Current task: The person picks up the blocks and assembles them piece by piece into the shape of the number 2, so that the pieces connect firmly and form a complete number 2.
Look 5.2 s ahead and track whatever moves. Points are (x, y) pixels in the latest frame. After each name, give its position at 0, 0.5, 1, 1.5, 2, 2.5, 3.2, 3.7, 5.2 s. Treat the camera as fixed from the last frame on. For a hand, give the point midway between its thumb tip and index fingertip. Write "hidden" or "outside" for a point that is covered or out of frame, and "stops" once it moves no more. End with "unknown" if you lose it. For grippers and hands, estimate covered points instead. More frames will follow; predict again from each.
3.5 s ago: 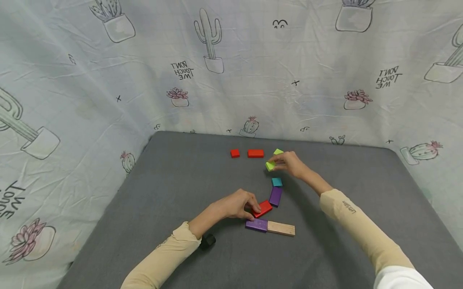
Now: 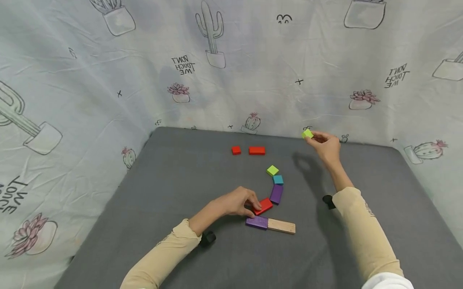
lime green cube: (307, 134) (294, 136) (283, 140) (271, 147) (265, 151) (263, 156) (260, 163) (260, 164) (261, 169)
right hand: (308, 137) (295, 138) (284, 143) (271, 149) (265, 154) (263, 158) (258, 165) (258, 165) (265, 163)

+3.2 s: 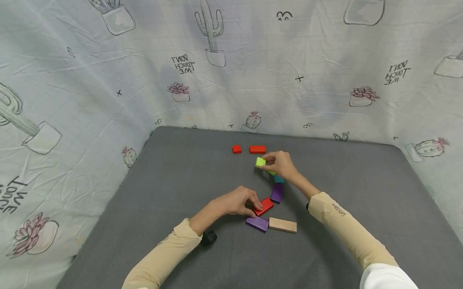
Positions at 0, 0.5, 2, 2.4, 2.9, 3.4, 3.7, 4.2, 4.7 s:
long red block: (258, 149) (258, 149) (258, 149) (258, 149) (258, 149) (255, 150) (256, 146) (251, 157) (249, 171)
right hand: (259, 164) (259, 164) (266, 162) (271, 156) (260, 152) (254, 151) (255, 148) (250, 158) (249, 171)

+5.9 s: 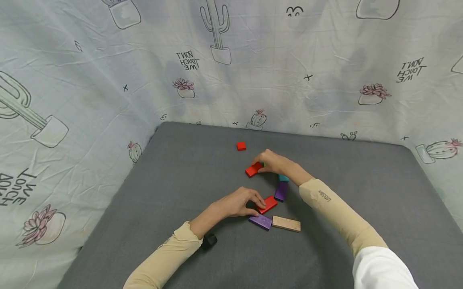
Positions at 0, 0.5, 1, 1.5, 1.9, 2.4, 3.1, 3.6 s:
small red cube: (241, 146) (241, 146) (236, 147) (242, 141) (241, 140) (234, 165) (241, 178) (243, 179)
right hand: (252, 169) (240, 146) (234, 149) (241, 142) (239, 141) (232, 166) (237, 179) (239, 180)

